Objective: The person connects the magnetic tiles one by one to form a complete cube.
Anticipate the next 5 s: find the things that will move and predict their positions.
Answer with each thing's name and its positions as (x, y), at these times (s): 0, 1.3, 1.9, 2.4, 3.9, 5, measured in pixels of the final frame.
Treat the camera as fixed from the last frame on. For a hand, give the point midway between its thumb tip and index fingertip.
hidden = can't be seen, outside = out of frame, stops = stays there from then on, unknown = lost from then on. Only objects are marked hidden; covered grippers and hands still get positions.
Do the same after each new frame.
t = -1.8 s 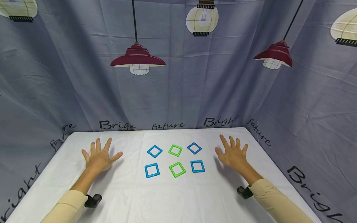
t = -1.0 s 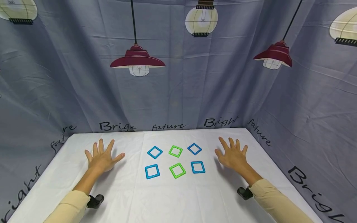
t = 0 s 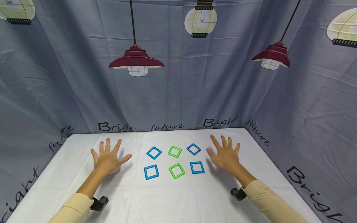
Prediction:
blue square magnetic tile: (151, 172) (151, 172) (151, 171) (151, 172) (152, 168) (148, 165)
green square magnetic tile: (177, 171) (177, 171) (177, 171) (171, 170) (163, 170) (157, 170)
left hand: (129, 148) (156, 167) (153, 174) (153, 174) (155, 165) (152, 162)
right hand: (215, 142) (181, 166) (182, 171) (176, 171) (169, 171) (162, 170)

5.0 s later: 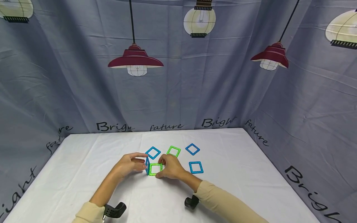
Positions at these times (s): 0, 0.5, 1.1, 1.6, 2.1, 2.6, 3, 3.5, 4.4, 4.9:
right hand: (161, 170) (162, 170) (163, 170) (163, 170) (163, 170) (163, 168) (162, 153) (159, 153) (163, 157) (163, 158)

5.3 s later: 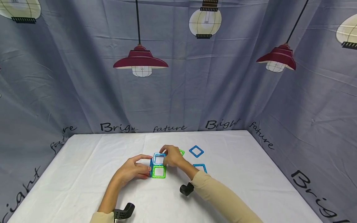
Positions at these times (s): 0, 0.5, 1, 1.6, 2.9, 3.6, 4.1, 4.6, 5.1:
green square magnetic tile: (181, 152) (181, 152) (181, 152) (181, 152) (181, 152) (175, 156) (173, 165) (171, 172) (170, 172)
right hand: (166, 159) (167, 158) (167, 155) (167, 156) (182, 151) (182, 157) (180, 166) (178, 174) (177, 174)

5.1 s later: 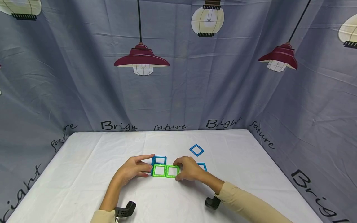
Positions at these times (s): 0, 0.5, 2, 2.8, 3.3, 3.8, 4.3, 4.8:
blue square magnetic tile: (152, 167) (152, 166) (153, 166) (153, 166) (155, 168) (163, 170) stops
green square magnetic tile: (159, 170) (159, 170) (159, 170) (159, 170) (161, 169) (164, 167) stops
green square magnetic tile: (173, 171) (173, 171) (167, 166) (166, 166) (167, 162) (165, 157) stops
left hand: (157, 161) (157, 161) (157, 161) (157, 161) (157, 162) (159, 168) (160, 160) (165, 158)
right hand: (178, 173) (178, 172) (170, 165) (170, 166) (173, 163) (175, 157) stops

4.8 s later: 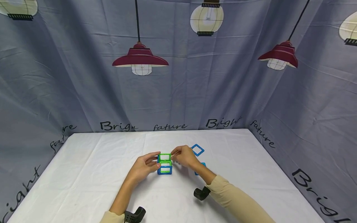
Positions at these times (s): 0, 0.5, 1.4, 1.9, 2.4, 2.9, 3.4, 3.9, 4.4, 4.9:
blue square magnetic tile: (201, 168) (201, 168) (201, 168) (201, 168) (199, 169) (193, 169) (182, 168) (179, 167) stops
right hand: (176, 157) (178, 157) (198, 158) (205, 165) (206, 170) (199, 171) (189, 169) (186, 168) stops

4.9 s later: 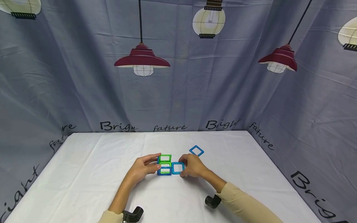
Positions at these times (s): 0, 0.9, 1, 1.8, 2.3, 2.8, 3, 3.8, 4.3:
right hand: (184, 169) (178, 163) (178, 163) (176, 162) (176, 162) (176, 162) (176, 162) (177, 161) (197, 146)

